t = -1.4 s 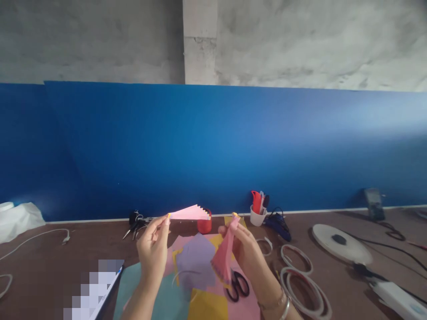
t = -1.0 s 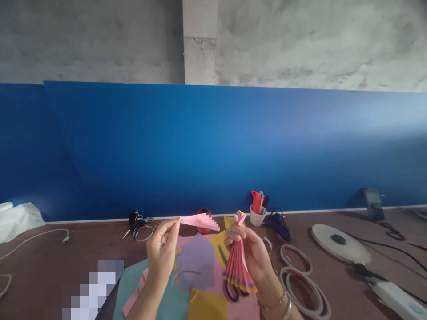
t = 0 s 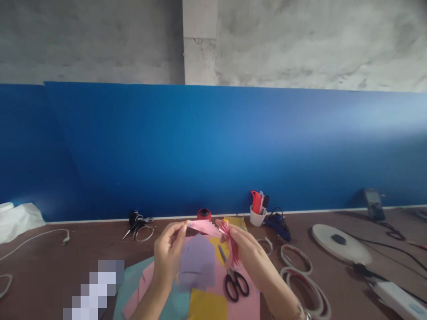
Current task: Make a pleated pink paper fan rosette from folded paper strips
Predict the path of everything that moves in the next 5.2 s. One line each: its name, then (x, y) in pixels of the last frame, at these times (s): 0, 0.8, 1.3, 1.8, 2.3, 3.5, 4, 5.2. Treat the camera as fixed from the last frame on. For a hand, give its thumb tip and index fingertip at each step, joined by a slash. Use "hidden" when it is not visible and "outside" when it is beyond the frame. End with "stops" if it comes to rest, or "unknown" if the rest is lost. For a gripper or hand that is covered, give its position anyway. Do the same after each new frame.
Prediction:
pleated pink paper strip: (204, 227) (211, 231) (212, 232) (218, 230) (221, 231) (223, 230) (218, 237) (217, 231)
pleated pink paper strip: (232, 244) (241, 242) (239, 249) (239, 249) (238, 245) (238, 245) (238, 245) (222, 242)
left hand: (186, 227)/(188, 225) (199, 235)/(202, 233) (202, 236)/(204, 234) (202, 240)/(203, 236) (207, 242)/(210, 238) (208, 247)/(213, 243) (206, 245)/(211, 246) (200, 239)/(200, 238)
right hand: (230, 230)/(224, 235) (218, 241)/(208, 242) (216, 244)/(207, 246) (215, 244)/(204, 241) (219, 242)/(213, 248) (220, 242)/(216, 248) (220, 245)/(214, 251) (219, 242)/(218, 245)

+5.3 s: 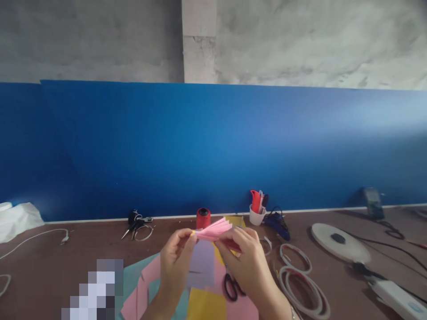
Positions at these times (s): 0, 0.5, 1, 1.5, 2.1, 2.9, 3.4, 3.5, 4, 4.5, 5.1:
pleated pink paper strip: (213, 228) (215, 229) (215, 232) (211, 232) (205, 237) (203, 237) (199, 237) (198, 237) (197, 239) (196, 239) (191, 237)
pleated pink paper strip: (218, 237) (216, 236) (216, 237) (216, 238) (207, 241) (204, 239) (200, 239) (200, 239) (199, 242) (199, 242) (193, 240)
left hand: (194, 236)/(195, 234) (192, 235)/(192, 236) (195, 238)/(194, 238) (207, 255)/(195, 227) (205, 241)/(206, 233) (202, 238)/(206, 237) (209, 239)/(208, 229) (208, 239)/(209, 229) (206, 238)/(213, 242) (202, 237)/(209, 237) (188, 236)/(195, 231)
right hand: (219, 239)/(218, 244) (225, 238)/(220, 243) (225, 237)/(220, 241) (224, 238)/(219, 241) (218, 241)/(213, 246) (222, 237)/(220, 244) (220, 239)/(216, 245) (219, 239)/(214, 246) (219, 240)/(216, 245) (218, 239)/(223, 249) (223, 239)/(228, 241)

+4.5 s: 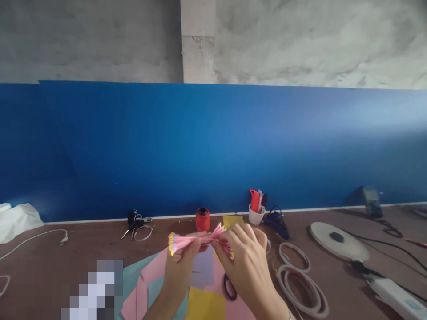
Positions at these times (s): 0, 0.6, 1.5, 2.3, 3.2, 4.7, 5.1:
pleated pink paper strip: (196, 238) (191, 236) (190, 236) (194, 246) (189, 239) (203, 233) (212, 231)
pleated pink paper strip: (199, 242) (192, 239) (191, 239) (194, 249) (189, 243) hidden hidden
left hand: (202, 236)/(208, 236) (188, 235)/(195, 231) (186, 236)/(192, 231) (189, 240)/(195, 242) (206, 243)/(206, 237) (186, 226)/(186, 225) (191, 230)/(189, 225)
right hand: (217, 239)/(223, 248) (223, 238)/(227, 240) (224, 236)/(223, 238) (223, 254)/(218, 246) (215, 247)/(215, 253) (224, 240)/(225, 252) (232, 230)/(230, 232)

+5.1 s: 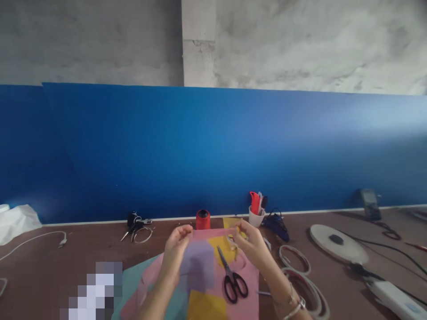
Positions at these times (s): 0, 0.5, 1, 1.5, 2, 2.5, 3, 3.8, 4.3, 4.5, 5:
pleated pink paper strip: (212, 233) (211, 242) (208, 245) (209, 248) (175, 232) (165, 233) (168, 232) (172, 229) (200, 244) (198, 243) (201, 243)
thin red thread: hidden hidden hidden hidden hidden hidden hidden (206, 188) (209, 237) (208, 239) (210, 244)
left hand: (192, 232)/(189, 227) (205, 245)/(206, 244) (208, 243)/(207, 250) (209, 247)/(208, 249) (175, 230)/(174, 229) (166, 233)/(165, 231) (169, 233)/(169, 232) (172, 228)/(176, 224) (200, 239)/(203, 239) (201, 239)/(200, 244) (197, 251)/(200, 253)
right hand: (233, 232)/(230, 234) (230, 240)/(223, 240) (213, 239)/(209, 240) (212, 240)/(208, 246) (219, 233)/(215, 235) (184, 229)/(181, 229) (199, 199)/(203, 197) (212, 202)/(211, 208) (212, 243)/(210, 248) (212, 244)/(210, 249) (217, 245)/(212, 254)

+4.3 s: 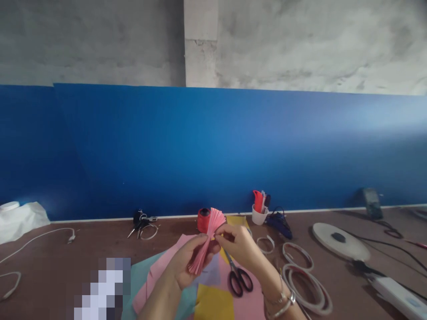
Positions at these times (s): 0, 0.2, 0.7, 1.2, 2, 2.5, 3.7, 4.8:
pleated pink paper strip: (207, 240) (206, 240) (208, 239) (220, 267) (195, 224) (209, 236) (200, 230) (212, 262)
left hand: (207, 236)/(210, 236) (209, 235)/(207, 240) (204, 247)/(207, 249) (214, 264)/(219, 270) (196, 227)/(194, 227) (212, 235)/(209, 238) (203, 230)/(202, 226) (202, 259)/(213, 264)
right hand: (220, 239)/(217, 244) (219, 240)/(217, 245) (224, 242)/(220, 250) (225, 235)/(224, 239) (218, 235)/(216, 240) (211, 228)/(212, 238) (226, 228)/(223, 235) (224, 226)/(222, 232)

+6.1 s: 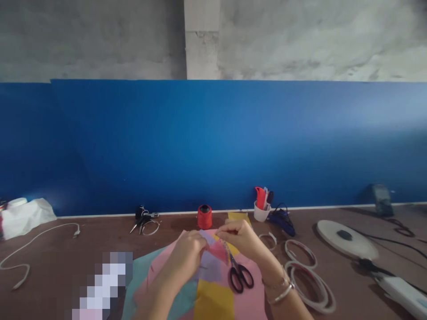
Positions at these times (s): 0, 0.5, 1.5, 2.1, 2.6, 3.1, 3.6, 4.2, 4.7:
pleated pink paper strip: (211, 248) (211, 233) (205, 236) (158, 211) (149, 204) (208, 227) (198, 221) (210, 247) (217, 261)
thin red thread: (216, 234) (214, 233) (212, 232) (205, 203) (205, 172) (205, 200) (205, 231) (210, 234) (212, 249)
left hand: (202, 246)/(210, 255) (207, 237)/(205, 226) (193, 243)/(204, 243) (151, 218)/(156, 211) (148, 211)/(148, 204) (206, 231)/(208, 224) (197, 223)/(198, 220) (196, 248)/(206, 254) (215, 261)/(220, 260)
right hand: (218, 233)/(216, 239) (218, 236)/(220, 244) (218, 231)/(216, 238) (210, 201)/(206, 205) (227, 161)/(223, 160) (210, 248)/(202, 223) (209, 232)/(210, 242) (214, 232)/(214, 243) (211, 241)/(212, 248)

